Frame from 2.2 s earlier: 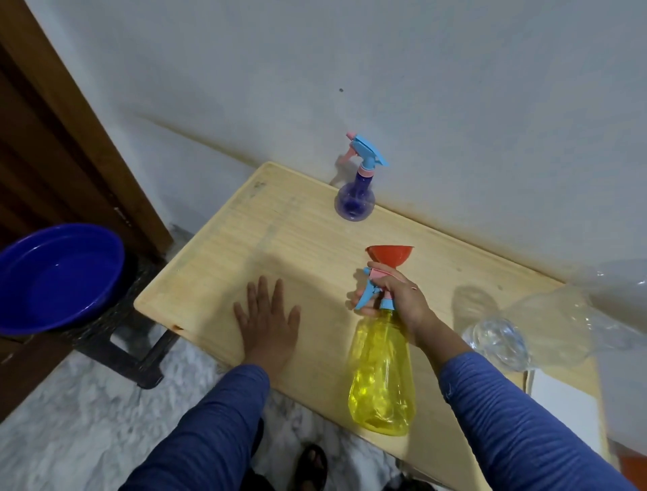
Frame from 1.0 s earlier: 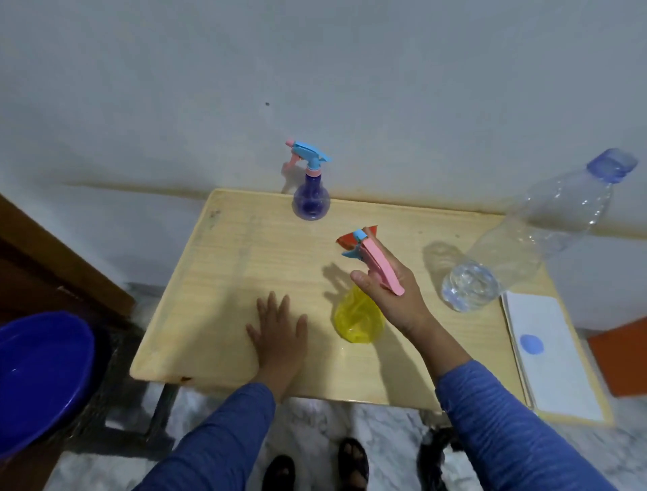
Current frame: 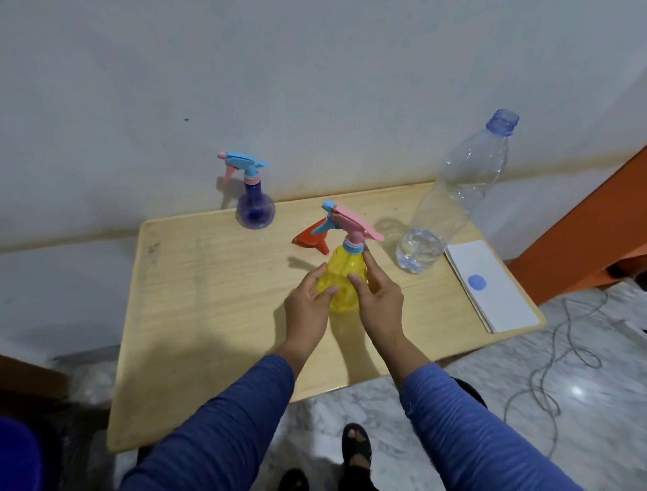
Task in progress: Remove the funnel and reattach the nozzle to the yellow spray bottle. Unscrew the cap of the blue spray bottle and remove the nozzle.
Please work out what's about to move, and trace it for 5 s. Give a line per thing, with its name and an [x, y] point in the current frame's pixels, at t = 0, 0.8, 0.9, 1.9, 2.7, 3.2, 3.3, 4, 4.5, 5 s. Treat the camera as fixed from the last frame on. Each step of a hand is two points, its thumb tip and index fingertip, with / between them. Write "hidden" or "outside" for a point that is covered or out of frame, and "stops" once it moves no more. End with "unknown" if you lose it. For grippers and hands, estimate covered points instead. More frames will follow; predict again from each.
yellow spray bottle: [344, 273] [330, 179] [328, 182] [325, 187] stops
blue spray bottle body: [255, 208] [255, 208] [255, 208] [255, 208] [256, 208] [269, 217] [280, 226] [351, 296] stops
blue spray nozzle with pink trigger: [244, 164] [244, 164] [244, 164] [244, 164] [248, 168] [257, 170] [269, 177] [354, 253] [357, 254] [361, 260]
left hand: [336, 285]/[326, 263] [329, 187]/[315, 178] [326, 189]/[312, 182] [297, 207]/[288, 200] [254, 214]/[242, 193] [268, 224]/[252, 199] [281, 234]/[265, 208] [359, 308]/[340, 280] stops
right hand: [350, 275]/[362, 246] [337, 171]/[340, 148] [334, 175]/[337, 153] [333, 192]/[343, 184] [255, 203]/[259, 187] [270, 206]/[274, 195] [283, 215]/[285, 201] [359, 289]/[360, 275] [358, 279]/[374, 240] [357, 272]/[360, 236]

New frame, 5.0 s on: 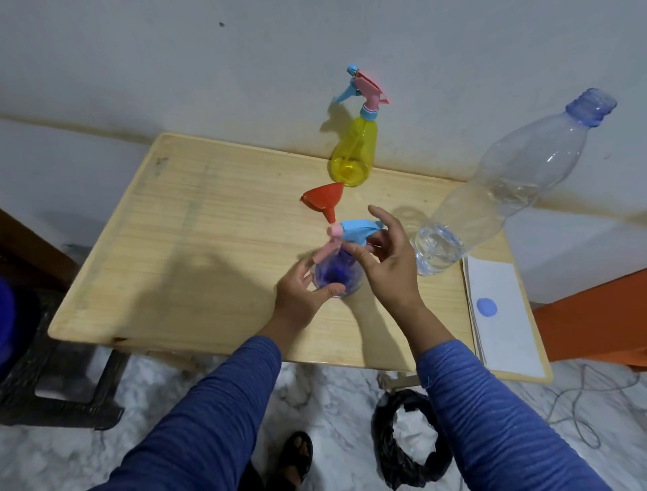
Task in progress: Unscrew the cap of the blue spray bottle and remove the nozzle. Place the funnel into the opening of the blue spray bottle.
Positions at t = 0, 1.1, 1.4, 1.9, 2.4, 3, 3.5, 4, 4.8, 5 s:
blue spray nozzle with pink trigger: [355, 232] [364, 238] [364, 240] [355, 187] [382, 114] [365, 209] stops
red funnel: [323, 198] [323, 198] [323, 198] [323, 198] [323, 198] [323, 198] [323, 198] [345, 181] [360, 228] [361, 230]
right hand: [348, 246]/[365, 207] [351, 254]/[359, 204] [352, 257]/[357, 204] [350, 212]/[365, 167] [372, 134]/[396, 118] [362, 215]/[381, 208] [331, 199]/[341, 168] [357, 192]/[358, 183] [380, 252]/[377, 238] [376, 257]/[381, 228]

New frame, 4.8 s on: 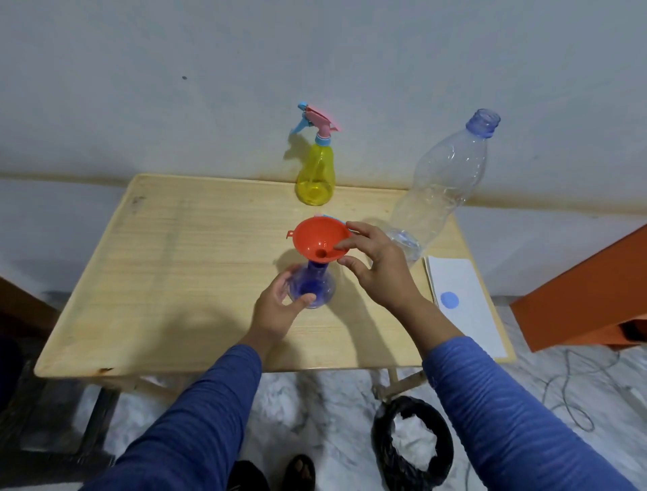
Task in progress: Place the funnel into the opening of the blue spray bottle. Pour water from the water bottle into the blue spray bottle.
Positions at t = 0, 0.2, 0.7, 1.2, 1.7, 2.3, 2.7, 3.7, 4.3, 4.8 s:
large clear water bottle: [440, 189] [440, 189] [440, 189] [430, 188] [422, 231] [438, 308] [441, 316] [451, 311] stops
right hand: [340, 259]/[336, 247] [337, 264]/[338, 238] [404, 216]/[475, 185] [403, 185]/[476, 149] [400, 220]/[459, 143] [400, 297]/[395, 206] [397, 309]/[377, 222] [408, 312]/[376, 232] [411, 311]/[378, 234] [413, 309]/[382, 229]

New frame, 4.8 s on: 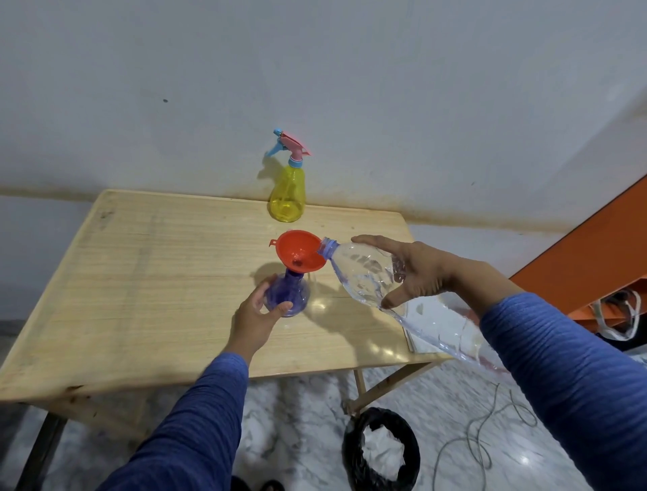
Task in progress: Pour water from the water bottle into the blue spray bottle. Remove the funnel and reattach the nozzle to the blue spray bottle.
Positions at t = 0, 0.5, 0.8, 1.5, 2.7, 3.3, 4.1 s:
red funnel: [300, 251] [300, 251] [300, 251] [300, 251] [286, 211] [265, 236] [257, 237]
large clear water bottle: [414, 304] [391, 263] [388, 220] [391, 211] stops
right hand: [381, 305]/[352, 237] [369, 256]/[394, 184] [368, 220]/[429, 173] [368, 241]/[417, 225] [305, 212]/[300, 205] [279, 227]/[274, 222] [310, 239]/[321, 230]

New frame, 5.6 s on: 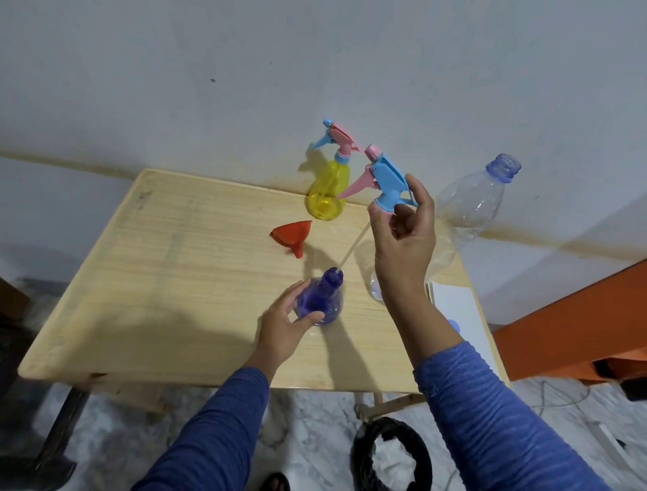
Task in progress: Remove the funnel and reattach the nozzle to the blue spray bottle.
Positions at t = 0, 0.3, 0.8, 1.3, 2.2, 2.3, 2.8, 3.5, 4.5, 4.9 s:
blue spray nozzle with pink trigger: [387, 180] [342, 244] [339, 251] [331, 254] [330, 253] [332, 253] [344, 258] stops
right hand: [377, 206]/[407, 177] [339, 263]/[364, 228] [328, 272]/[344, 232] [330, 279]/[337, 239] [322, 277]/[334, 237] [321, 277]/[336, 236] [335, 279]/[344, 240] [323, 283]/[342, 248] [331, 279]/[349, 244] [318, 273]/[360, 228]

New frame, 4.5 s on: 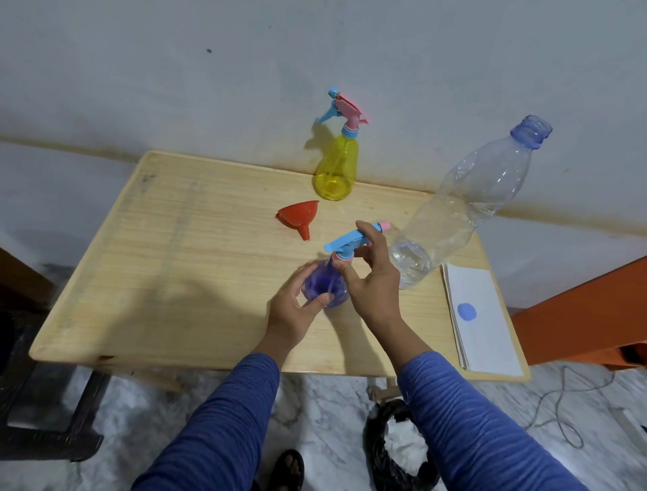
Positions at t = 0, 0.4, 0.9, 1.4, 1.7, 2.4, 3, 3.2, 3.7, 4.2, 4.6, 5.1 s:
blue spray bottle body: [327, 282] [325, 283] [322, 301] [317, 330] [322, 328] [299, 294] [306, 303] [302, 295] [256, 188] [249, 158] stops
blue spray nozzle with pink trigger: [350, 242] [349, 241] [343, 220] [294, 255] [294, 253] [303, 238] [312, 263] [303, 254] [248, 131] [251, 113] [250, 124] [249, 122]
left hand: [329, 296]/[319, 262] [330, 296]/[317, 260] [225, 281]/[213, 266] [196, 293]/[178, 276] [196, 293]/[179, 277] [195, 291]/[182, 275] [303, 306]/[294, 280] [294, 295]/[290, 273] [255, 201]/[238, 170] [247, 169]/[239, 143] [249, 175]/[240, 149] [235, 174]/[216, 153]
right hand: [337, 261]/[355, 223] [324, 255]/[367, 206] [332, 221]/[339, 190] [293, 241]/[281, 245] [296, 242]/[279, 244] [304, 246]/[299, 219] [314, 314]/[321, 281] [308, 305]/[314, 275] [261, 186]/[266, 161] [256, 157]/[262, 144] [257, 162]/[257, 148] [270, 167]/[278, 154]

